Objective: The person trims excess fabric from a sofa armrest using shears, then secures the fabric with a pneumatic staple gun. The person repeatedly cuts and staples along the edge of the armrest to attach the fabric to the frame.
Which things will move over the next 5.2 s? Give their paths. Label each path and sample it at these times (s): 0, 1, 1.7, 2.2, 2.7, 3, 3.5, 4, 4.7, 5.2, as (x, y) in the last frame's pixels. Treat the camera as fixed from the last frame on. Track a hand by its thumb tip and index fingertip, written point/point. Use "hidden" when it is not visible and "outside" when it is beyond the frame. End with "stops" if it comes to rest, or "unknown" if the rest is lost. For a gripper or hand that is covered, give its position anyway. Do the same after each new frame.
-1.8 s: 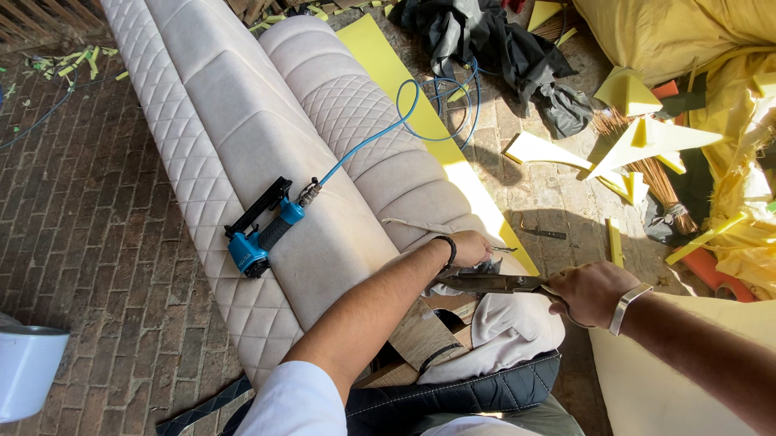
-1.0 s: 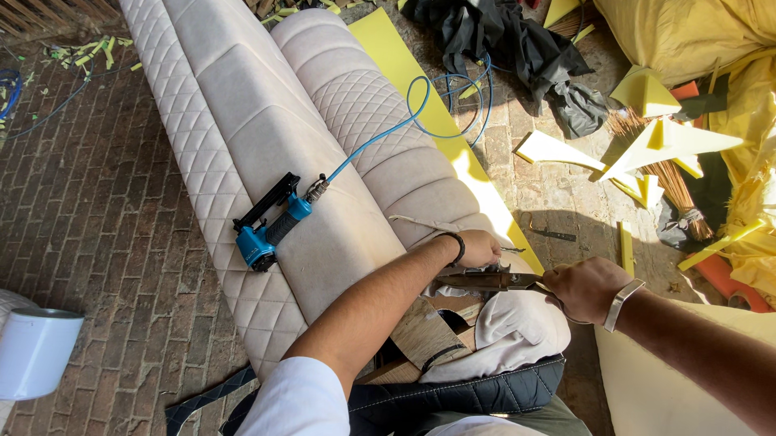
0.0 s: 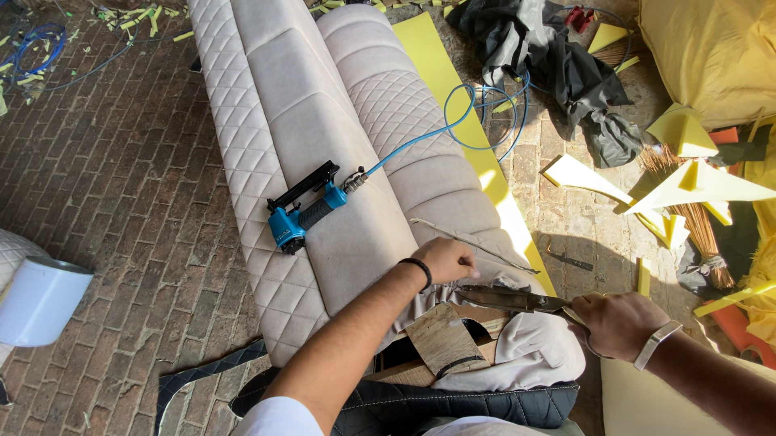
large metal shears: (533, 303) (532, 303) (525, 282) (527, 296) (527, 296) (518, 271) (520, 275) (523, 276) (518, 288) (511, 278)
beige armrest cover fabric: (479, 279) (505, 281) (510, 269) (491, 273) (485, 274) stops
left hand: (475, 277)/(468, 270) (513, 272)/(507, 264) (508, 272)/(503, 264) (466, 279)/(465, 274) (475, 270)/(469, 267) (477, 272)/(470, 269) (484, 260)/(478, 257) (484, 258)/(476, 257) (467, 273)/(458, 270) (477, 258)/(467, 261)
right hand: (568, 329)/(581, 313) (563, 341)/(581, 316) (562, 306)/(564, 287) (556, 330)/(573, 312) (561, 336)/(573, 310) (556, 296)/(559, 270) (564, 291)/(566, 272) (562, 305)/(568, 280) (552, 321)/(560, 297) (548, 306)/(554, 283)

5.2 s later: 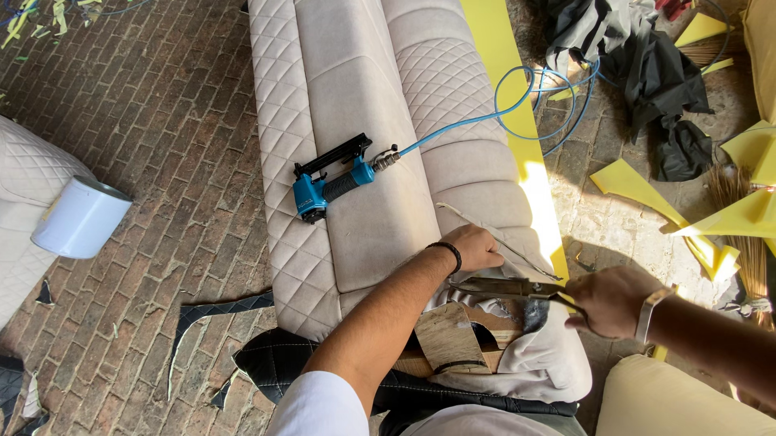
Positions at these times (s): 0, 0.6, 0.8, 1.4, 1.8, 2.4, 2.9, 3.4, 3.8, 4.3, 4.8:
large metal shears: (531, 289) (532, 293) (541, 361) (626, 402) (602, 408) (365, 270) (366, 261) (357, 262) stops
blue pneumatic staple gun: (332, 180) (332, 180) (332, 180) (332, 180) (332, 180) (332, 180) (343, 181) (464, 192) (568, 241) (554, 262) (568, 247)
beige armrest cover fabric: (503, 272) (503, 272) (512, 272) (527, 320) (538, 329) (501, 280) (501, 280) (524, 305) (531, 287) (508, 294) (508, 285)
left hand: (499, 260)/(487, 261) (494, 260)/(484, 257) (492, 265)/(480, 260) (503, 309)/(495, 307) (517, 305)/(507, 314) (355, 242)/(368, 257) (356, 256)/(356, 270) (512, 303)/(501, 305) (522, 274)/(516, 296) (500, 292)/(500, 313) (495, 275)/(493, 294)
right hand: (565, 325)/(576, 302) (580, 304)/(569, 296) (582, 380)/(589, 368) outside outside (401, 281)/(405, 259) (369, 203)/(348, 178) (490, 203)/(488, 189) (592, 250)/(586, 241) (579, 273)/(550, 249) (586, 261)/(581, 244)

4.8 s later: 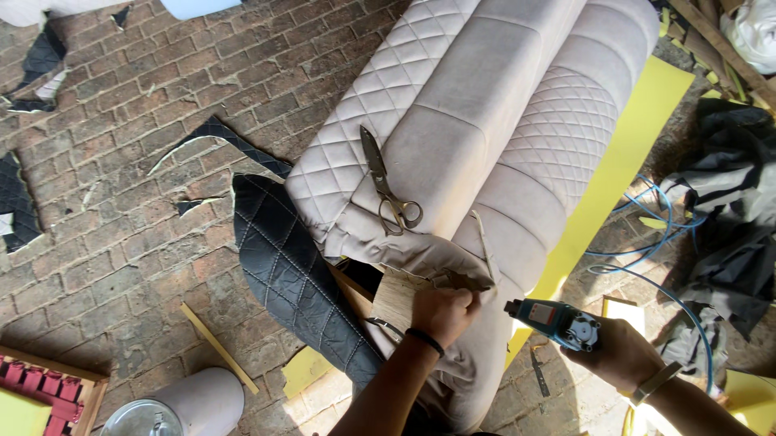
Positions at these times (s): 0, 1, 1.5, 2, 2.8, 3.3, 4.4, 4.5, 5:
blue pneumatic staple gun: (558, 323) (553, 323) (526, 330) (517, 319) (517, 338) (524, 352) (533, 367) (528, 368) (522, 351)
beige armrest cover fabric: (485, 309) (480, 318) (475, 332) (477, 346) (467, 343) (467, 353) (468, 345) (467, 351) (466, 352)
left hand: (479, 294)/(464, 307) (483, 311)/(466, 317) (473, 315)/(454, 318) (474, 334)/(459, 337) (457, 328)/(439, 329) (459, 344)/(443, 333) (456, 339)/(437, 343) (456, 339)/(437, 340) (458, 331)/(438, 331)
right hand: (558, 348)/(565, 333) (556, 347)/(561, 334) (538, 352)/(532, 322) (533, 346)/(538, 333) (532, 359)/(533, 342) (533, 374)/(538, 361) (536, 391)/(539, 369) (533, 390)/(535, 366) (535, 373)/(550, 359)

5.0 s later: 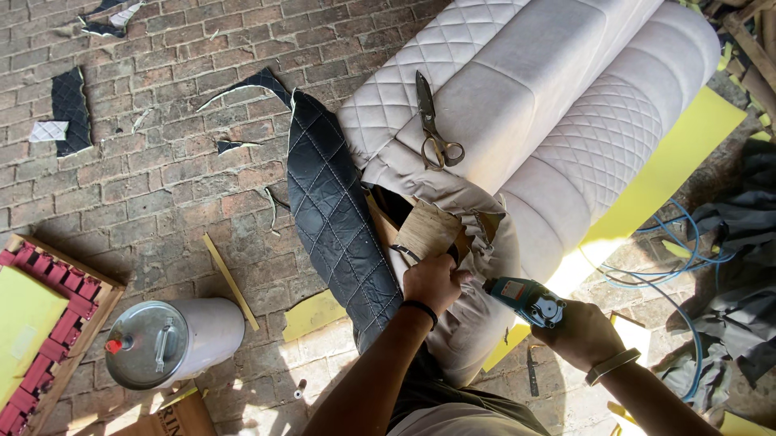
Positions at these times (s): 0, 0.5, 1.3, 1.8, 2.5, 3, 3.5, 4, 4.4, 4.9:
blue pneumatic staple gun: (530, 303) (537, 312) (543, 316) (568, 326) (559, 336) (558, 344) (533, 329) (521, 327) (548, 342) (549, 340)
left hand: (471, 276)/(452, 275) (478, 292)/(455, 301) (476, 298)/(457, 297) (474, 295)/(454, 304) (475, 288)/(457, 296) (475, 294)/(454, 305) (466, 285)/(445, 296) (468, 287)/(448, 297) (480, 289)/(459, 305) (481, 299)/(463, 309)
right hand: (537, 331)/(553, 324) (539, 340)/(556, 337) (541, 346)/(550, 335) (564, 335)/(547, 313) (557, 352)/(552, 344) (550, 363)/(553, 362) (541, 358)/(545, 338) (530, 356)/(535, 335) (547, 369)/(558, 358) (542, 364)/(551, 364)

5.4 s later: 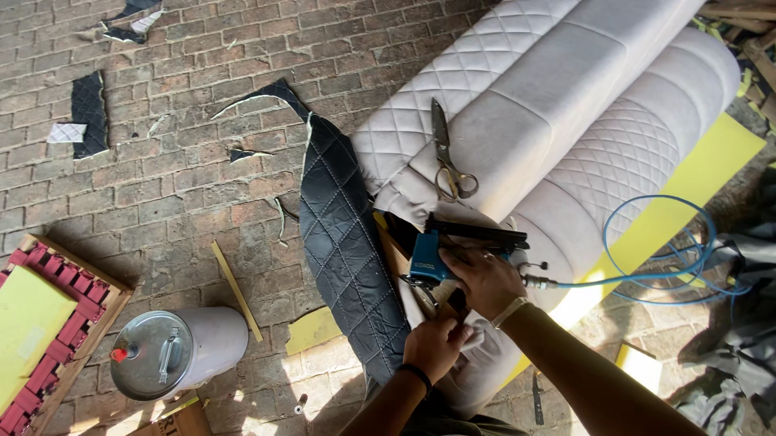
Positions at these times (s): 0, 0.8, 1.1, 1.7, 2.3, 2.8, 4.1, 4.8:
large metal shears: (445, 157) (457, 179) (480, 257) (568, 359) (573, 355) (576, 349) (576, 372) (541, 376)
beige armrest cover fabric: (483, 342) (478, 334) (478, 334) (486, 319) (482, 303) (471, 317) (483, 334) (474, 327)
left hand: (469, 328)/(458, 331) (445, 251)/(443, 260) (455, 217)/(462, 222) (479, 316)/(464, 317) (483, 293)/(474, 289) (456, 316)/(453, 306) (485, 351)/(465, 333) (472, 322)/(461, 318)
right hand: (460, 282)/(441, 251) (463, 204)/(469, 202) (512, 296)/(505, 292) (594, 396)/(608, 416) (608, 366)/(642, 397) (594, 349)/(655, 368) (599, 413)/(645, 411) (549, 409)/(571, 413)

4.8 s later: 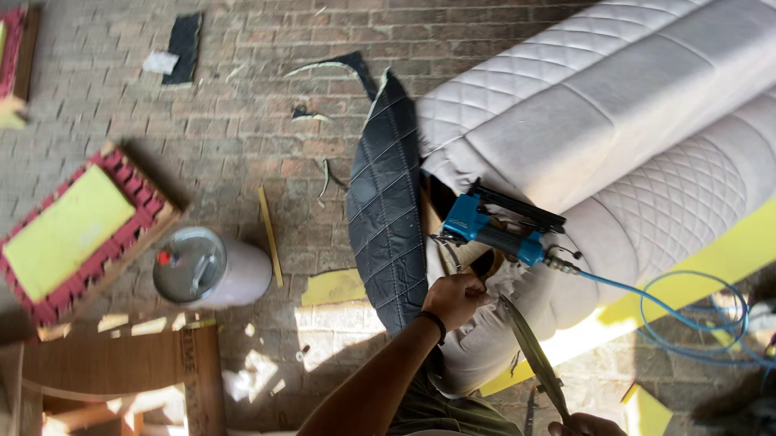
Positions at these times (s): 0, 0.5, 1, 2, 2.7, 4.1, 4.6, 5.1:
large metal shears: (543, 373) (479, 348) (415, 322) (430, 364) (427, 351) (460, 371) (491, 324) (506, 213)
beige armrest cover fabric: (490, 305) (453, 312) (479, 319) (479, 319) (487, 310) (479, 320) stops
left hand: (489, 298)/(479, 294) (421, 328)/(450, 317) (400, 278)/(410, 281) (402, 289)/(413, 291) (480, 313)/(469, 310) (425, 309)/(420, 317) (425, 315)/(421, 322) (454, 314)/(457, 310)

